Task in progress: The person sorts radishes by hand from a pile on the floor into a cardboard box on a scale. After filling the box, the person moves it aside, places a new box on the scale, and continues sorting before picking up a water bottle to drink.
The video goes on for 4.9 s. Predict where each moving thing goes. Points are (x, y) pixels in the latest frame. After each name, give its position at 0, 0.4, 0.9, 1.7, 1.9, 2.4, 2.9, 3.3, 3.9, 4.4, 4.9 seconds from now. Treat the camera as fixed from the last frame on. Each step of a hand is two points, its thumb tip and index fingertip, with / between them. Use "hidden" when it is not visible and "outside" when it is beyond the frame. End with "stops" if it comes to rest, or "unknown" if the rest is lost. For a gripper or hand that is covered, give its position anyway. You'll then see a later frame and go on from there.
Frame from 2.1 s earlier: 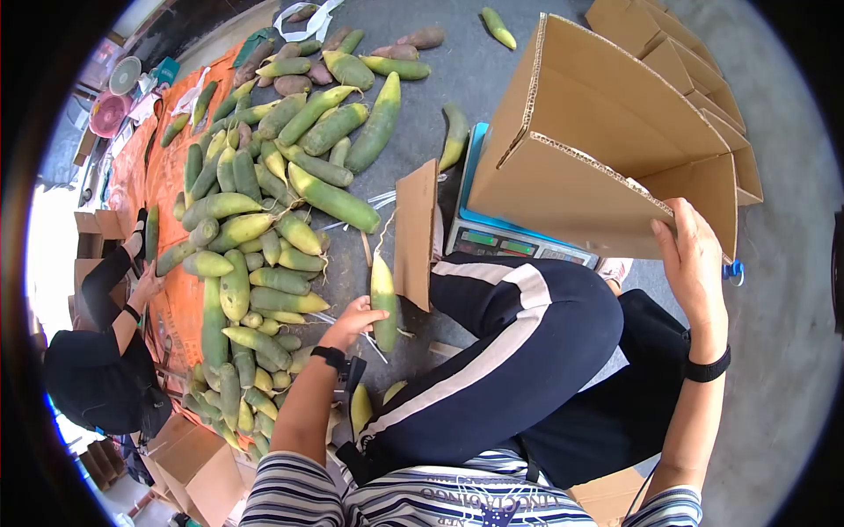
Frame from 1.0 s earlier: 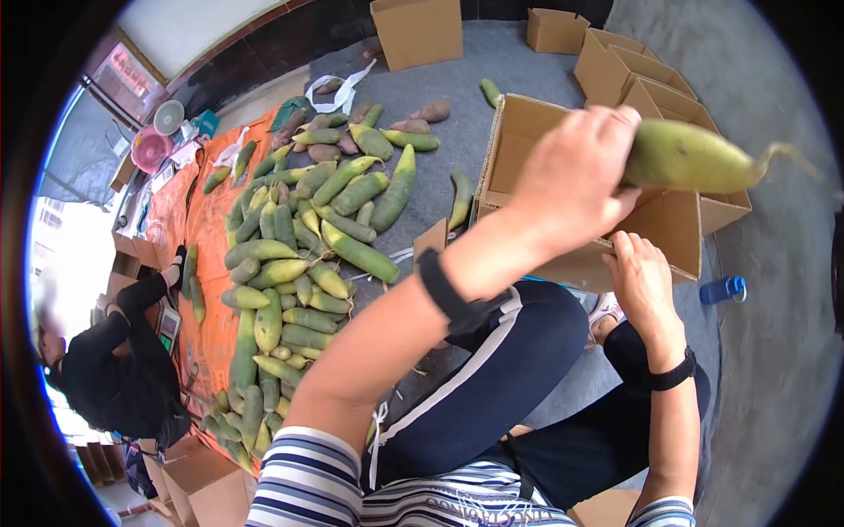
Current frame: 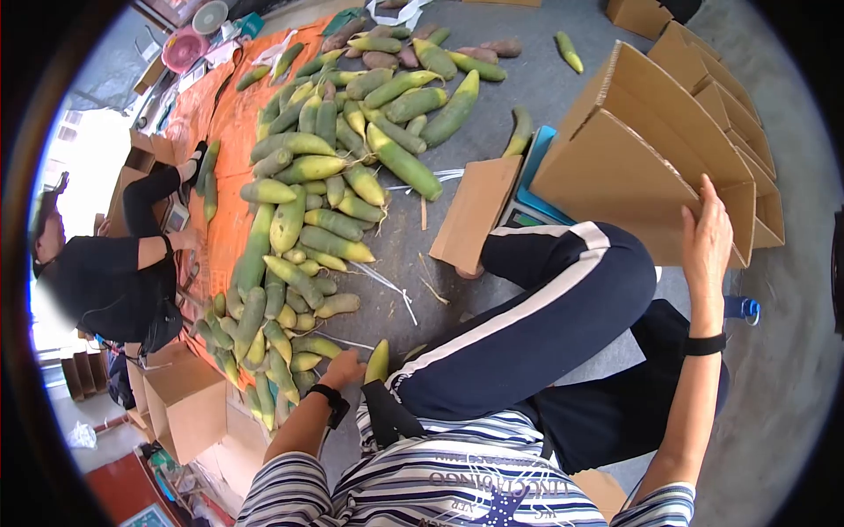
long green radish with a yellow tip: (251, 320) (262, 311) (277, 300) (466, 109) (538, 110) (627, 131) (703, 194) stops
thick bright green radish with a pale tip: (405, 163) (405, 163) (405, 163) (405, 163) (405, 163) (405, 163) (405, 163) (405, 163) (403, 157) (417, 160) (457, 109)
left hand: (365, 369)/(357, 360) (269, 313)/(247, 295) (294, 332)/(285, 310) (335, 105)/(363, 72) (473, 76)/(490, 50) (728, 197)/(722, 128) (499, 239)/(494, 224) (443, 240)/(438, 241) (421, 171)/(400, 180) (403, 170)/(414, 176) (416, 166)/(464, 160)
right hand: (691, 209)/(707, 177) (692, 209)/(701, 184) (691, 212)/(700, 191) (691, 220)/(705, 205) (697, 223)/(703, 211) (696, 226)/(699, 220) (690, 220)/(703, 208) (687, 216)/(702, 200) stops

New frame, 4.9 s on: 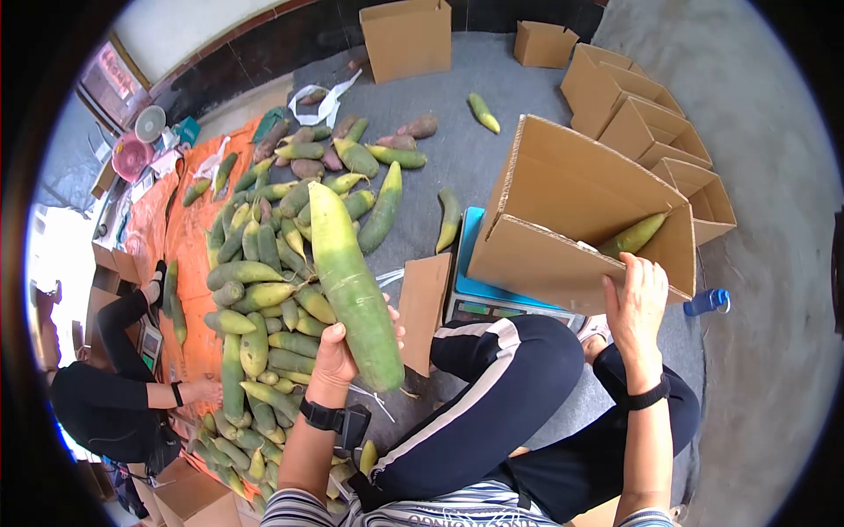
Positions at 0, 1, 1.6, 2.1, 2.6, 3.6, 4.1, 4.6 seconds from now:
thick bright green radish with a pale tip: (353, 290) (666, 325) (652, 335) (641, 338) (692, 213) hidden hidden hidden
left hand: (341, 325)/(385, 297) (591, 390)/(575, 338) (600, 374)/(588, 344) (596, 352)/(591, 336) (684, 279)/(657, 222) (373, 278)/(370, 269) (343, 338)/(342, 344) (327, 304)/(310, 309)
right hand: (612, 281)/(627, 255) (650, 350)/(628, 281) (665, 309)/(617, 282) (665, 297)/(610, 281) (710, 257)/(691, 239) (629, 280)/(646, 266) (625, 275)/(639, 256) (621, 271)/(635, 251)

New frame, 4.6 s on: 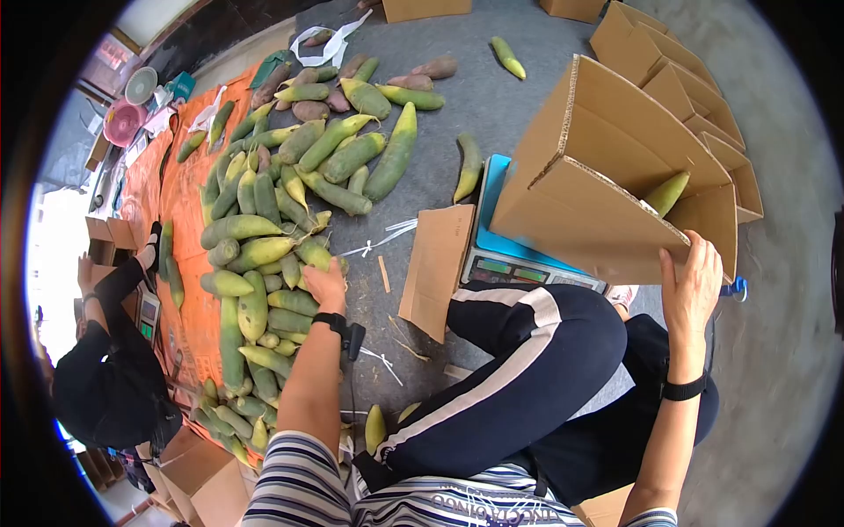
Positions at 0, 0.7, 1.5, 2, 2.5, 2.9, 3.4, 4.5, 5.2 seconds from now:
yellow-green radish: (314, 254) (320, 275) (580, 171) (649, 193) stops
small dull green radish: (320, 286) (320, 286) (320, 286) (320, 286) (320, 286) (311, 281) (335, 270) hidden (313, 298)
left hand: (331, 259)/(312, 266) (332, 291)/(332, 293) (611, 312)/(617, 180) (459, 319)/(454, 295) (380, 352)/(368, 341) (339, 293)/(338, 282) (334, 283)/(328, 265) (455, 301)/(448, 275) (342, 324)/(332, 325)
right hand: (671, 252)/(689, 232) (664, 256)/(690, 233) (664, 266)/(695, 245) (669, 266)/(694, 253) (667, 263)/(689, 245) (669, 258)/(690, 240) (668, 257)/(688, 239) (669, 266)/(693, 254) (669, 260)/(689, 239)

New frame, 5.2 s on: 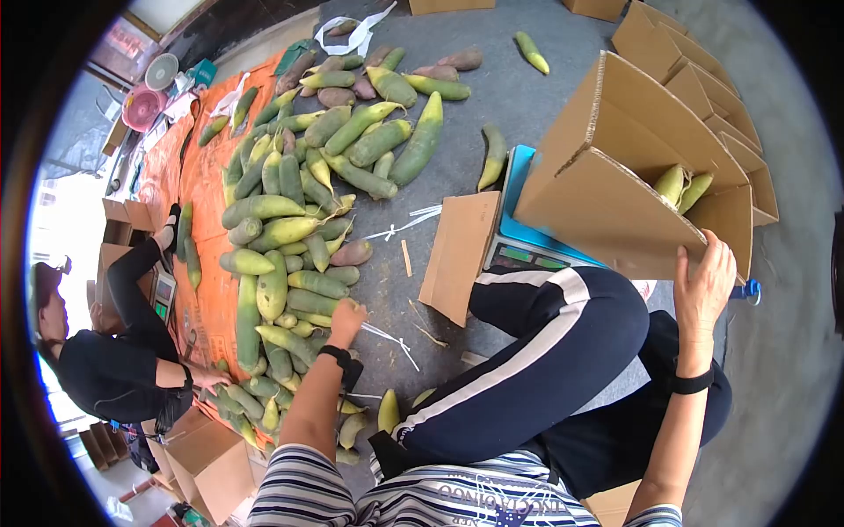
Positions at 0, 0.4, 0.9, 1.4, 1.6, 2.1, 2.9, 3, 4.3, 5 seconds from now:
tapered green radish with a thin root: (318, 283) (318, 283) (326, 286) (359, 267) (369, 201) (623, 153) stops
green radish with a yellow pointed end: (311, 303) (311, 303) (311, 303) (311, 303) (311, 303) (311, 303) (311, 303) (311, 303) (377, 330) (773, 322)
left hand: (362, 306)/(351, 307) (346, 280)/(348, 296) (347, 284)/(347, 299) (363, 303)/(370, 302) (404, 306)/(407, 271) (708, 224)/(690, 237) (393, 333)/(393, 336) (369, 326)/(369, 330) (374, 327)/(389, 336) (641, 265)/(648, 260)
right hand: (688, 249)/(707, 229) (688, 248)/(706, 228) (688, 247)/(707, 226) (687, 254)/(707, 235) (690, 256)/(714, 239) (692, 260)/(714, 246) (688, 253)/(707, 233) stops

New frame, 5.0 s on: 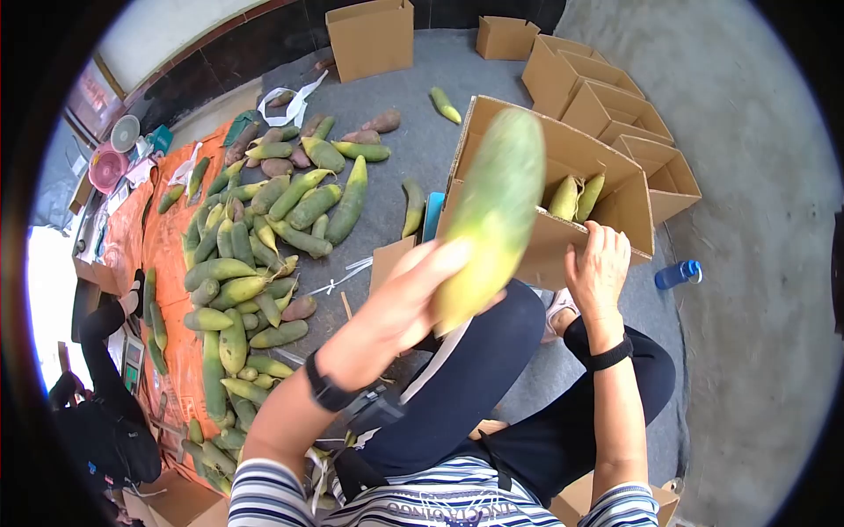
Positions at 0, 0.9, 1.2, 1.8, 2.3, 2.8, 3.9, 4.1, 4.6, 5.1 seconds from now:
small pale green radish: hidden hidden (257, 321) (269, 333) (315, 320) (321, 278) (305, 270) stops
plump light green radish: (232, 343) (232, 343) (232, 343) (232, 343) (232, 343) (232, 343) (251, 343) (256, 344) (302, 358) (383, 147)
left hand: (457, 241)/(493, 245) (280, 334)/(277, 330) (263, 322)/(259, 317) (273, 342)/(274, 330) (282, 320)/(283, 313) (331, 330)/(336, 340) (256, 341)/(254, 333) (265, 359)/(256, 336) (304, 360)/(284, 347) (337, 183)/(311, 133)

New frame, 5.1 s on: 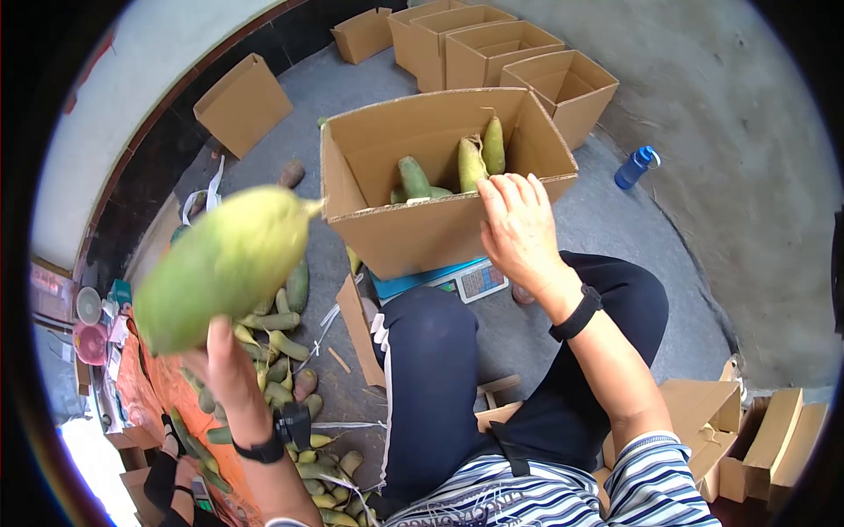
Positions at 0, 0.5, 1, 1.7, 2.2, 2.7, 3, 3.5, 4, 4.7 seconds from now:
plump light green radish: (222, 267) (402, 186) stops
left hand: (214, 312)/(181, 279) (389, 239)/(373, 211) (443, 357)/(416, 310) (438, 351)/(414, 309) (436, 350)/(410, 309) (440, 352)/(412, 308) (428, 356)/(397, 316) (416, 365)/(374, 324) (404, 365)/(374, 324) (531, 382)/(536, 320)
right hand: (492, 220)/(486, 180) (497, 220)/(488, 184) (504, 214)/(512, 177) (504, 232)/(510, 227) (514, 242)/(520, 236) (587, 309)/(596, 279) (559, 314)/(566, 278) (589, 313)/(595, 284) (593, 329)/(605, 297) (651, 272)/(646, 265)

